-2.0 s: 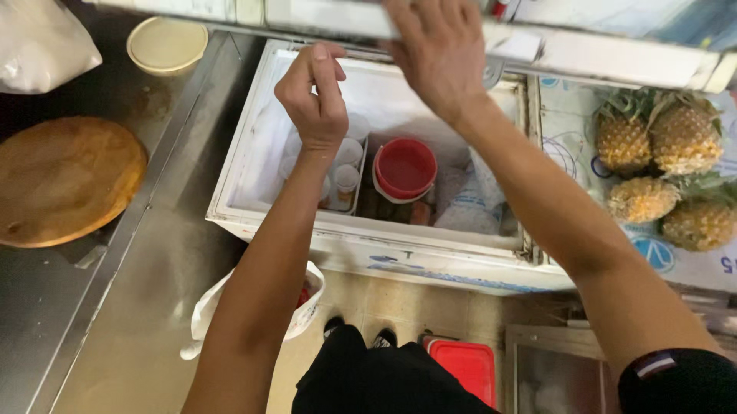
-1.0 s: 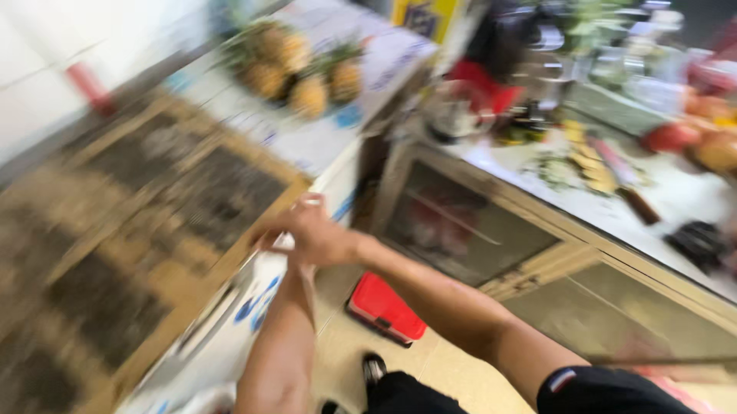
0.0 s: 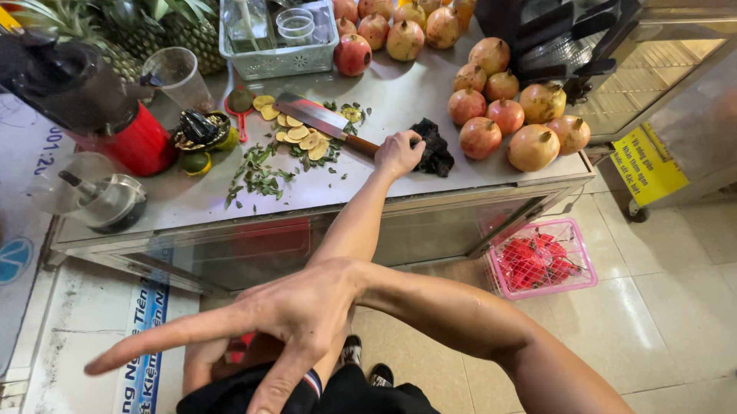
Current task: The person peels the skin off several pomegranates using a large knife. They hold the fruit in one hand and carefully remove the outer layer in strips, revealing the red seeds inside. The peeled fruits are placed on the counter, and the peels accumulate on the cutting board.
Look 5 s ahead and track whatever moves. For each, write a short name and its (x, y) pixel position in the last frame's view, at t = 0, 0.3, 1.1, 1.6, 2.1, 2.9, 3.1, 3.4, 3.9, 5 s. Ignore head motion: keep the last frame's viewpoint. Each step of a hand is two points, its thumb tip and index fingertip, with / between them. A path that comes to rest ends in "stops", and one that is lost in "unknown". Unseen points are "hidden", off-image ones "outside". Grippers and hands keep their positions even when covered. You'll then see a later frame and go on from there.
large knife with wooden handle: (328, 123) (328, 123) (328, 123) (315, 118) (299, 95) (265, 78) (266, 77) (264, 71) (288, 84) (284, 69)
red-yellow pomegranate: (466, 106) (466, 106) (453, 90) (263, 121) (258, 128) (264, 106) (267, 101) (270, 99) (258, 92) (272, 88)
left hand: (426, 143)/(421, 140) (446, 117)/(440, 115) (463, 95)/(442, 72) (223, 104)/(252, 98) (217, 112)/(250, 110) (229, 88)/(251, 85) (233, 82)/(260, 81) (236, 80)/(261, 80) (225, 74)/(246, 73) (236, 66)/(268, 66)
right hand: outside/(134, 356) (351, 251)/(280, 223) (475, 57)/(468, 52) (342, 149)/(334, 120) (326, 122)/(319, 97) (305, 93)/(301, 89) (304, 91)/(301, 88) (301, 85)/(299, 82) (325, 96)/(321, 95) (325, 82)/(321, 81)

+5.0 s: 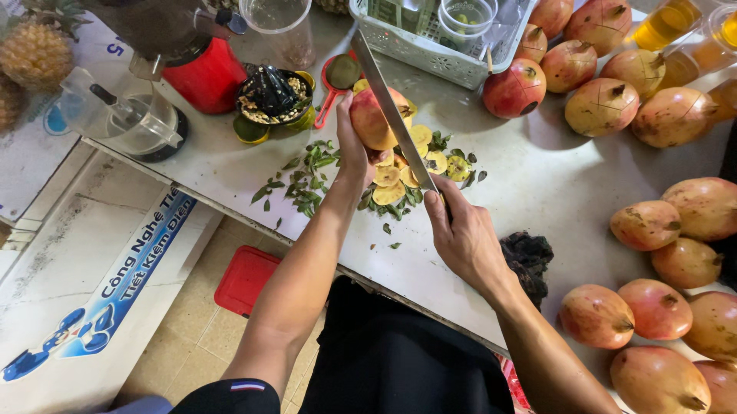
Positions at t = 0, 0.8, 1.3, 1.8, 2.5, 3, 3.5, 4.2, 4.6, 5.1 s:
large knife with wooden handle: (398, 120) (400, 129) (412, 114) (405, 113) (420, 150) (412, 109) (414, 110) (434, 138) (423, 115) (415, 111)
red-yellow pomegranate: (379, 118) (356, 102) (367, 99) (377, 107) (353, 85) (376, 103) (384, 111) (351, 78) (371, 96) (384, 108)
left hand: (342, 90)/(382, 104) (322, 77)/(361, 89) (326, 75)/(377, 88) (345, 77)/(389, 96) (314, 61)/(366, 76) (346, 72)/(389, 94) (355, 84)/(389, 100) (314, 68)/(362, 76) (339, 62)/(381, 78) (361, 74)/(390, 99)
right hand: (428, 193)/(428, 175) (431, 198)/(431, 184) (443, 194)/(442, 176) (435, 191)/(435, 174) (455, 213)/(452, 194) (442, 188)/(443, 172) (442, 186)/(442, 171) (468, 214)/(466, 195) (454, 194)/(452, 176) (445, 188)/(445, 174)

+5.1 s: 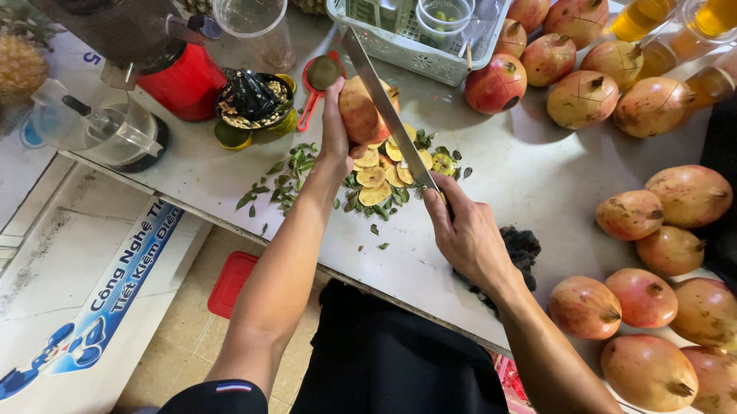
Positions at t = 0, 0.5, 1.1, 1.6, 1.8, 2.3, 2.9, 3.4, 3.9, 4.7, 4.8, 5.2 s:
large knife with wooden handle: (393, 115) (390, 154) (427, 170) (429, 164) (429, 164) (429, 164) (429, 164) (429, 164) (410, 151) (374, 117) (375, 111) (381, 143)
red-yellow pomegranate: (367, 109) (331, 96) (375, 113) (522, 95) (562, 28) (563, 6) (547, 9) stops
yellow-orange pomegranate: (629, 215) (629, 215) (629, 215) (629, 215) (629, 215) (629, 215) (646, 231) (482, 153) (346, 128) (367, 127) (368, 128) (346, 109)
left hand: (338, 78)/(369, 103) (296, 65)/(337, 92) (353, 78)/(391, 93) (524, 47)/(550, 74) (518, 32)/(534, 40) (522, 73)/(534, 78) (596, 201)/(600, 212) (467, 131)/(492, 136) (308, 109)/(338, 113) (332, 103)/(362, 112) (336, 106)/(363, 115) (310, 85)/(334, 90)
right hand: (426, 191)/(427, 176) (430, 217)/(427, 197) (433, 208)/(443, 179) (524, 119)/(589, 49) (564, 36)/outside (558, 10)/outside (622, 246)/(668, 210) (516, 151)/(548, 129) (422, 206)/(435, 169) (404, 198)/(406, 176) (404, 191)/(406, 171) (415, 219)/(416, 196)

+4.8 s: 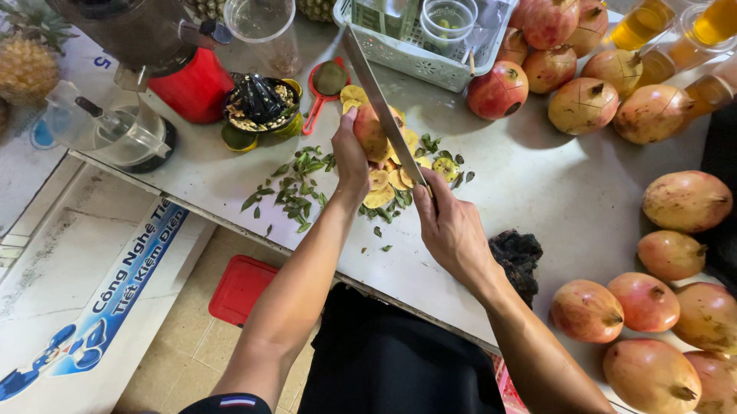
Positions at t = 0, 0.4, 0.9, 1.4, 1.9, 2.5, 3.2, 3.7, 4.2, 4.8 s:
large knife with wooden handle: (388, 113) (392, 144) (402, 123) (403, 121) (406, 156) (390, 122) (388, 106) (413, 166) (397, 123) (398, 117)
yellow-orange pomegranate: (378, 131) (357, 112) (365, 103) (378, 116) (346, 92) (357, 106) (375, 123) (337, 90) (365, 110) (375, 114)
left hand: (349, 108)/(374, 117) (325, 88)/(347, 93) (326, 81)/(363, 89) (347, 88)/(377, 103) (312, 64)/(342, 73) (324, 78)/(359, 94) (349, 94)/(377, 119) (299, 72)/(343, 86) (329, 79)/(368, 102) (342, 84)/(374, 109)
right hand: (416, 188)/(417, 170) (425, 216)/(426, 195) (436, 203)/(437, 182) (432, 196)/(435, 179) (442, 223)/(443, 203) (426, 199)/(428, 180) (424, 183)/(425, 166) (451, 227)/(449, 209) (432, 199)/(432, 179) (428, 193)/(431, 175)

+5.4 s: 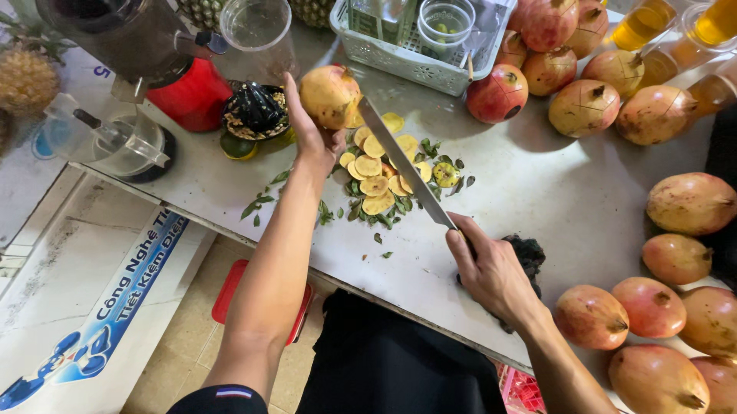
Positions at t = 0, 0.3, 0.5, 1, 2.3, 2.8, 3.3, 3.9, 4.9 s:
large knife with wooden handle: (410, 168) (411, 140) (403, 134) (395, 126) (411, 156) (427, 188) (418, 182) stops
yellow-orange pomegranate: (329, 97) (344, 103) (354, 106) (367, 117) (308, 96) (423, 120) (601, 93) (643, 28) hidden
pink-orange pomegranate: (592, 317) (592, 317) (592, 317) (592, 317) (592, 317) (592, 317) (592, 317) (592, 317) (615, 321)
left hand: (289, 76)/(338, 90) (307, 83)/(352, 94) (325, 85)/(360, 94) (339, 93)/(372, 112) (273, 83)/(311, 97) (393, 88)/(430, 112) (555, 79)/(576, 104) (544, 104)/(554, 116) (603, 281)/(606, 278)
right hand: (450, 233)/(446, 212) (449, 218)/(445, 198) (439, 210)/(437, 189) (429, 203)/(431, 184) (436, 220)/(443, 191) (436, 221)/(449, 181) (562, 114)/(630, 61) (606, 40)/outside (577, 329)/(653, 303)

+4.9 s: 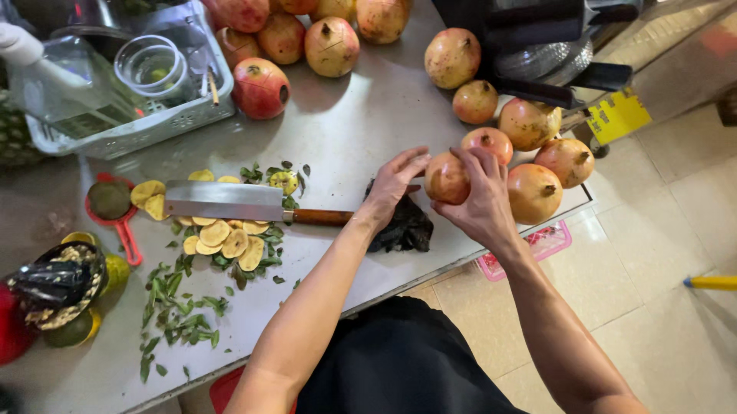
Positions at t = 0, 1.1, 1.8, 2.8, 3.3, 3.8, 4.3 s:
large knife with wooden handle: (256, 205) (162, 178) (137, 206) (154, 208) (148, 204) (207, 223) (172, 200)
pink-orange pomegranate: (449, 178) (148, 243) (162, 228) (120, 233) (127, 231) (83, 236) (95, 231)
left hand: (422, 159)/(428, 151) (92, 265)/(119, 232) (109, 243)/(131, 219) (53, 250)/(97, 221) (61, 243)/(115, 221) (7, 254)/(66, 224) (24, 263)/(92, 210)
right hand: (435, 206)/(453, 148) (234, 252)/(220, 217) (206, 254)/(198, 234) (229, 251)/(222, 232) (222, 246)/(217, 230) (269, 253)/(258, 236) (243, 244)/(234, 226)

